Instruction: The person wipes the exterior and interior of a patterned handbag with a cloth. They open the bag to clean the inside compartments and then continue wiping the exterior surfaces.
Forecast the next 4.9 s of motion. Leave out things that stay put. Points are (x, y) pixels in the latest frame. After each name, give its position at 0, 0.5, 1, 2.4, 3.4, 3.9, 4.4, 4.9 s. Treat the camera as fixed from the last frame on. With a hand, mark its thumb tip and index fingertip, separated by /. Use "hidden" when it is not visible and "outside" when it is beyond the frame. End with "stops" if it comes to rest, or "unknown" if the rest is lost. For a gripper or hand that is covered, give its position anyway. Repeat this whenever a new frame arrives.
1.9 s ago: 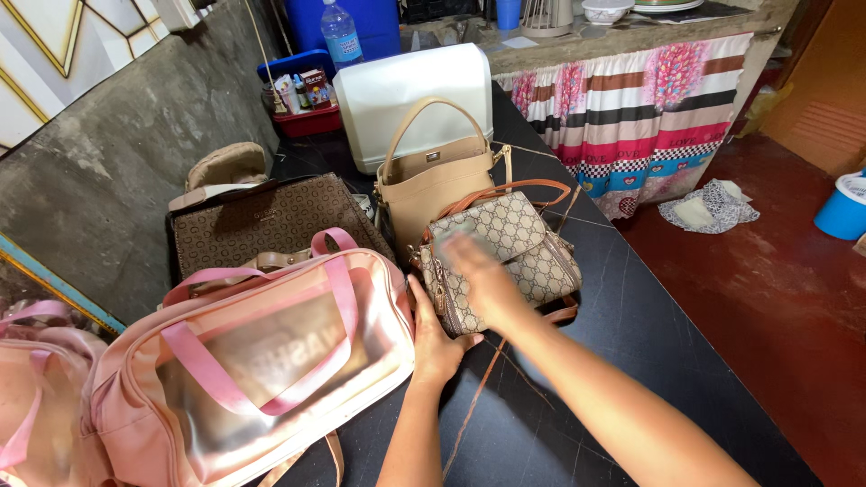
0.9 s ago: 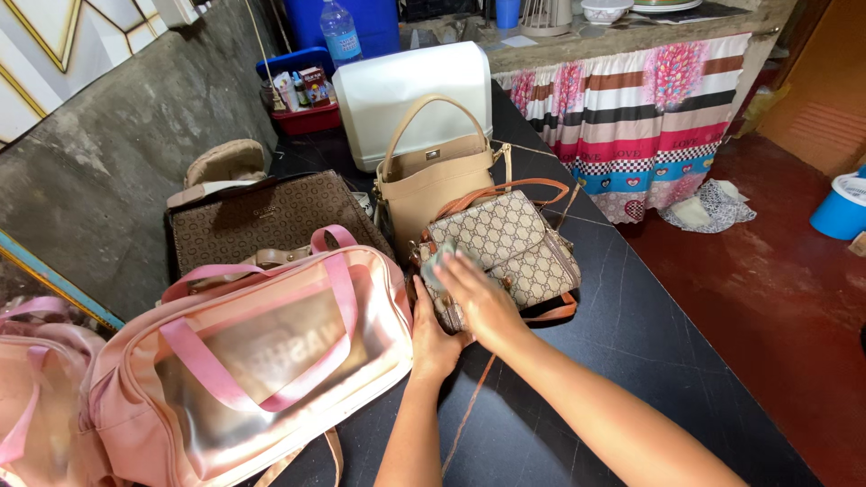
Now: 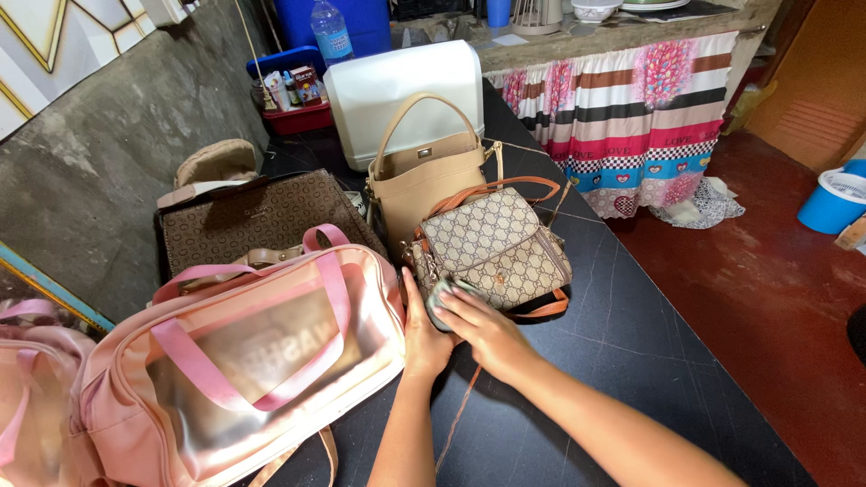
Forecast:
small grey-green cloth: (447, 302) (536, 272) (552, 258) (484, 212) (475, 206) (428, 233) (493, 211) (501, 209)
right hand: (476, 328)/(439, 306) (570, 304)/(535, 270) (580, 286)/(552, 252) (500, 247)/(470, 207) (504, 243)/(464, 206) (449, 263)/(413, 237) (508, 249)/(480, 211) (521, 244)/(490, 209)

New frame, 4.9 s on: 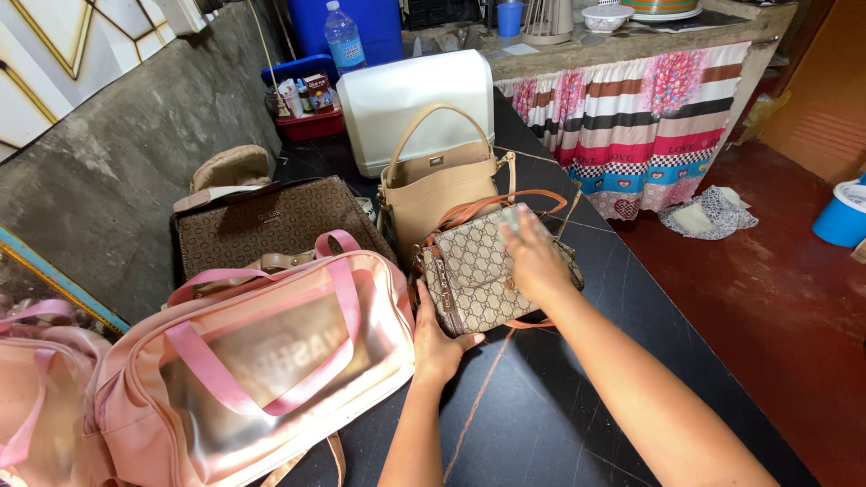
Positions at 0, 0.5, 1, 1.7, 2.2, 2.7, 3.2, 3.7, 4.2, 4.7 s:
small grey-green cloth: (513, 219) (451, 238) (434, 243) (429, 272) (517, 303) (528, 288) (555, 222) (574, 271) (537, 223) (508, 259)
left hand: (483, 340)/(413, 280) (483, 340)/(414, 281) (480, 341)/(415, 279) (472, 327)/(422, 282) (483, 346)/(449, 278) (483, 346)/(448, 279) (483, 346)/(448, 279) (478, 325)/(429, 286) (474, 325)/(438, 286) (468, 328)/(431, 273)
right hand: (533, 254)/(502, 219) (489, 267)/(443, 234) (457, 274)/(431, 237) (441, 300)/(424, 274) (555, 330)/(508, 307) (556, 322)/(522, 282) (566, 257)/(550, 213) (587, 291)/(576, 259) (565, 247)/(538, 214) (533, 268)/(506, 252)

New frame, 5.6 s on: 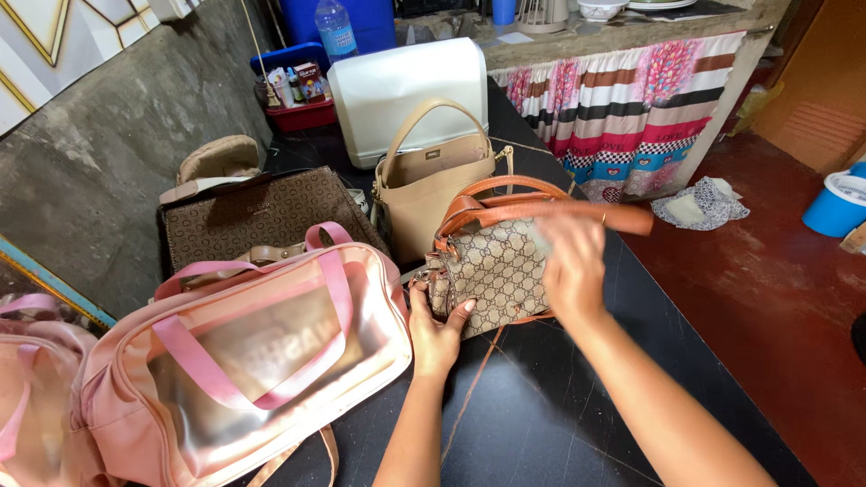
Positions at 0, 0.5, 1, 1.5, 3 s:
small grey-green cloth: (541, 235) (474, 242) (455, 250) (497, 236) (442, 246)
left hand: (471, 302)/(437, 282) (465, 302)/(433, 285) (463, 302)/(433, 286) (465, 304)/(433, 281) (459, 303)/(408, 269)
right hand: (548, 242)/(533, 232) (485, 243)/(485, 218) (463, 272)/(457, 245) (498, 274)/(484, 236) (463, 290)/(429, 256)

